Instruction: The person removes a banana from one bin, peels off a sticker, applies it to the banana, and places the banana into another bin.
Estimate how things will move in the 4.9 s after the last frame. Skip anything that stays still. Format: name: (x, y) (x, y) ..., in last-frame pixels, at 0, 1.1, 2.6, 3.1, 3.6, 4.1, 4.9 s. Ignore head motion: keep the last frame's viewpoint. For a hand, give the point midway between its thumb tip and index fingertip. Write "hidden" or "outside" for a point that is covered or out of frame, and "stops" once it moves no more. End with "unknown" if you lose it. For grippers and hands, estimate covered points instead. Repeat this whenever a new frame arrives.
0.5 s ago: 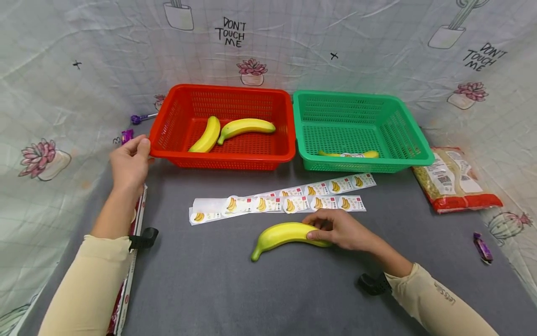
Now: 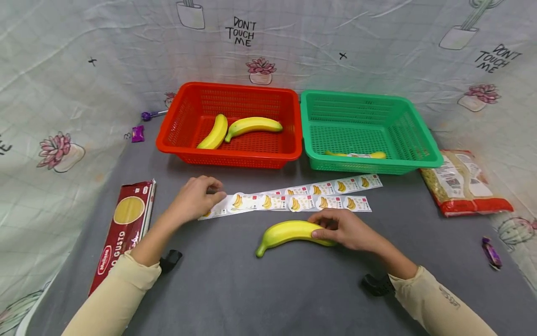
left hand: (221, 190) (230, 197) (232, 195) (234, 195) (233, 195) (235, 195) (230, 194)
right hand: (308, 231) (308, 231) (248, 190) (246, 195) (247, 195) (248, 194) (249, 188)

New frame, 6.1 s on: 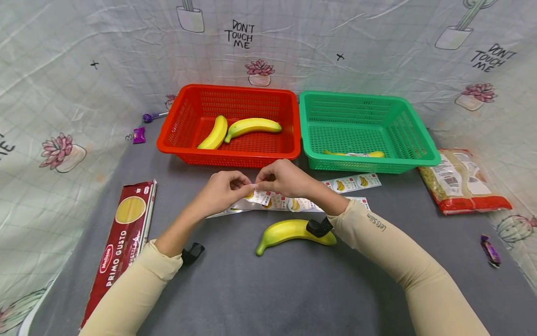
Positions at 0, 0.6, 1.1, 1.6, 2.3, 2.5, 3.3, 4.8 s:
banana label sticker: (258, 196) (260, 189) (271, 190) (288, 213) (296, 232) stops
left hand: (250, 189) (252, 185) (262, 186) (277, 211) (283, 228) (283, 229) (285, 227) (288, 227)
right hand: (255, 190) (267, 189) (282, 198) (302, 218) (307, 238) (306, 237) (307, 236) (305, 231)

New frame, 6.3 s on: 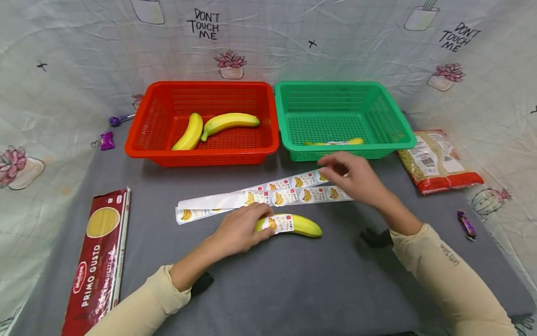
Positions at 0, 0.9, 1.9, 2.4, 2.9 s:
yellow banana: (282, 223) (282, 223) (287, 205) (317, 132) (337, 110)
banana label sticker: (279, 223) (279, 223) (284, 206) (312, 131) (334, 107)
left hand: (272, 225) (272, 225) (275, 207) (300, 133) (325, 107)
right hand: (319, 169) (410, 135) stops

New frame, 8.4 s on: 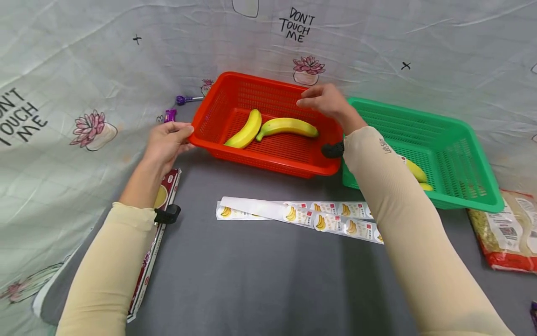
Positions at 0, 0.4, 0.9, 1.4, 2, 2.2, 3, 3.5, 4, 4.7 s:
yellow banana: (287, 125) (287, 125) (287, 125) (285, 127) (286, 124) (287, 118) (317, 112) (337, 187) (332, 241) (330, 244)
right hand: (298, 98) (295, 110) (292, 118) (291, 122) (292, 119) (295, 114) (331, 114) (353, 191) (345, 243) (341, 244)

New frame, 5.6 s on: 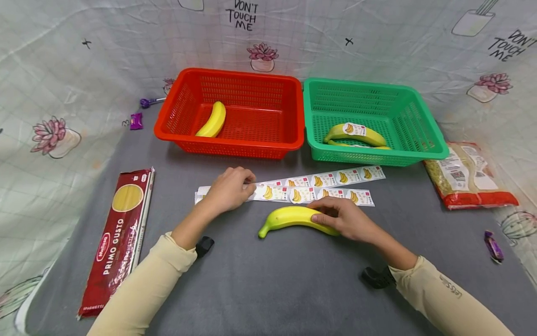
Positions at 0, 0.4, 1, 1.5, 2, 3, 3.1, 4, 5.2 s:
banana label sticker: (274, 193) (274, 193) (274, 193) (274, 193) (274, 193) (281, 188) (281, 188) (281, 189) (285, 184)
left hand: (251, 184) (255, 186) (257, 188) (257, 187) (259, 186) (265, 183) (265, 183) (264, 184) (265, 179)
right hand: (308, 215) (309, 214) (308, 214) (308, 215) (308, 214) (279, 180) (278, 182) (279, 183) (285, 178)

